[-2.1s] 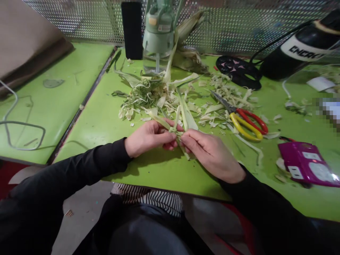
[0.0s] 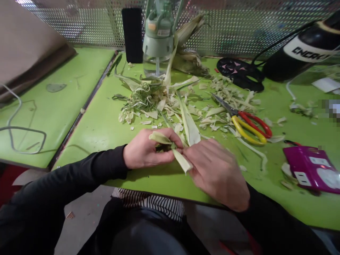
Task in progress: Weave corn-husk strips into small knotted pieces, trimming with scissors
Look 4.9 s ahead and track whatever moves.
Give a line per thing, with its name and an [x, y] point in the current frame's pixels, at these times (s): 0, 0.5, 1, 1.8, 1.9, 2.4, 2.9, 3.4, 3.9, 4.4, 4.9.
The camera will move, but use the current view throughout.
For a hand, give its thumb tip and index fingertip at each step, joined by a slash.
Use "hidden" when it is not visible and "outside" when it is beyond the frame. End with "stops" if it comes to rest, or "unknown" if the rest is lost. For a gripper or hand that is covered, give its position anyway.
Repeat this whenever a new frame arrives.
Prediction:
knotted corn-husk piece: [173, 147] [179, 161] [179, 142] [174, 138] [171, 139] [179, 142] [174, 134] [177, 141] [185, 143] [182, 140] [180, 141]
left hand: [181, 153]/[180, 149] [179, 167]/[182, 167] [176, 148]/[179, 133] [172, 140]/[166, 145] [169, 142]/[164, 145] [175, 140]/[165, 148] [172, 135]/[170, 144] [176, 143]/[169, 150] [184, 146]/[177, 152] [179, 142]/[178, 150] [179, 140]/[173, 148]
right hand: [183, 153]/[186, 163] [195, 171]/[192, 177] [185, 148]/[185, 152] [179, 139]/[178, 139] [177, 142]/[178, 143] [182, 141]/[187, 151] [178, 140]/[178, 141] [178, 138]/[185, 144] [188, 134]/[199, 151] [185, 132]/[193, 146] [177, 146]/[178, 135]

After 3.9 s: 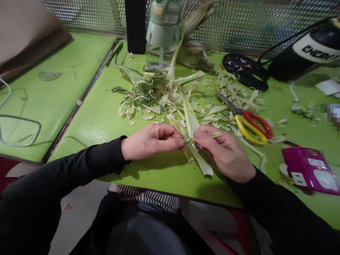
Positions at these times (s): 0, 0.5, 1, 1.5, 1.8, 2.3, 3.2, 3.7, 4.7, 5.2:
knotted corn-husk piece: [189, 141] [185, 138] [183, 139] [184, 145] [185, 144] [180, 137] [181, 152] [180, 135] [188, 138] [188, 134]
left hand: [187, 144]/[180, 149] [182, 139]/[180, 147] [183, 138]/[175, 145] [180, 145]/[172, 150] [179, 144]/[171, 148] [181, 141]/[183, 133] [174, 154]/[181, 157] [185, 142]/[183, 131] [187, 151]/[188, 141] [193, 143]/[172, 139]
right hand: [193, 131]/[202, 150] [189, 129]/[196, 144] [180, 144]/[181, 132] [182, 145]/[186, 144] [183, 144]/[189, 143] [182, 137]/[180, 136] [185, 155]/[197, 168] [180, 148]/[184, 150] [200, 127]/[205, 141] [194, 141]/[188, 128]

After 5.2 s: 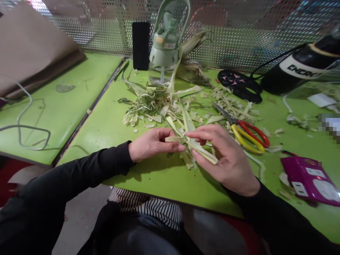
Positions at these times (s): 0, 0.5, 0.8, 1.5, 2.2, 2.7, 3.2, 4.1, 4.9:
knotted corn-husk piece: [186, 141] [178, 145] [176, 164] [181, 140] [180, 150] [185, 158] [182, 146] [188, 150] [186, 132]
left hand: [190, 149]/[172, 146] [186, 156]/[185, 147] [185, 178]/[184, 168] [179, 139]/[186, 134] [185, 158]/[181, 153] [189, 164]/[182, 163] [183, 144]/[185, 146] [189, 151]/[185, 153] [183, 134]/[179, 128]
right hand: [192, 147]/[185, 135] [184, 149]/[184, 154] [189, 170]/[199, 183] [184, 149]/[182, 151] [185, 146]/[185, 136] [193, 144]/[191, 151] unknown

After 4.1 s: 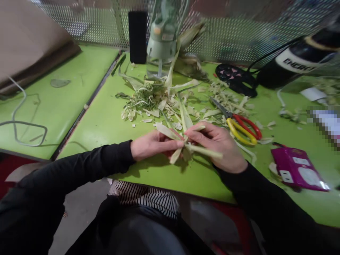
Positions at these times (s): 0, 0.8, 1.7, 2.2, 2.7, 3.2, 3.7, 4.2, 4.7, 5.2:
knotted corn-husk piece: [185, 142] [183, 124] [169, 121] [174, 122] [171, 110] [172, 111] [168, 128] [170, 127] [173, 124] [173, 125]
left hand: [185, 143]/[182, 145] [179, 126]/[176, 121] [176, 120]/[156, 115] [175, 116]/[164, 115] [177, 118]/[167, 113] [175, 118]/[169, 113] [172, 129]/[167, 133] [168, 129]/[172, 123] [172, 125]/[173, 120] [171, 127]/[173, 121]
right hand: [186, 132]/[188, 135] [191, 124]/[193, 123] [172, 127]/[167, 122] [178, 123]/[175, 124] [183, 119]/[178, 117] [179, 120]/[175, 124] [169, 132]/[172, 132] [177, 126]/[176, 127] [176, 125]/[175, 125] [176, 131]/[171, 128]

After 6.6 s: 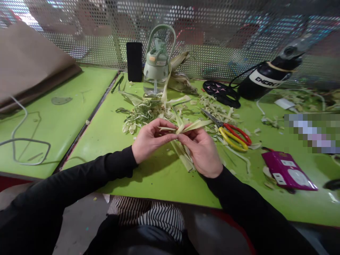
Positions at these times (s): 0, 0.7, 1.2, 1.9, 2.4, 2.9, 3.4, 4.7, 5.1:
knotted corn-husk piece: [178, 132] [172, 134] [175, 134] [176, 132] [175, 133] [173, 134] [171, 136] [171, 138] [175, 140]
left hand: [180, 137]/[173, 129] [172, 136]/[169, 123] [176, 134]/[174, 130] [174, 134]/[171, 133] [174, 131]/[168, 130] [174, 132]/[170, 129] [169, 139]/[168, 125] [173, 138]/[170, 136] [174, 144]/[172, 135]
right hand: [177, 134]/[181, 129] [174, 139]/[170, 137] [176, 135]/[178, 134] [175, 135]/[179, 134] [178, 134]/[180, 136] [179, 136]/[173, 132] [173, 140]/[171, 139] [174, 139]/[170, 138] [180, 142]/[179, 146]

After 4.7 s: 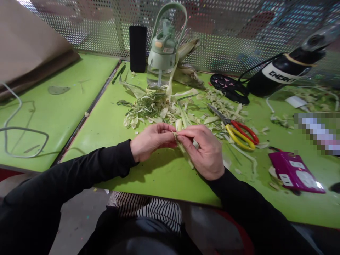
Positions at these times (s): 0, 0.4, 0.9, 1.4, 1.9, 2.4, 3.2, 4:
knotted corn-husk piece: [176, 134] [180, 136] [180, 133] [181, 136] [182, 139] [180, 137] [180, 138] [184, 138]
left hand: [178, 135]/[175, 132] [179, 141]/[177, 132] [178, 141]/[178, 130] [175, 140]/[179, 130] [175, 142]/[175, 134] [175, 141]/[175, 133] [178, 137]/[176, 134] [183, 142]/[178, 139]
right hand: [180, 136]/[176, 135] [186, 139]/[185, 143] [183, 138]/[182, 141] [179, 139]/[182, 138] [181, 139]/[184, 140] [178, 141]/[180, 138] [179, 140]/[182, 137] [181, 140]/[187, 142]

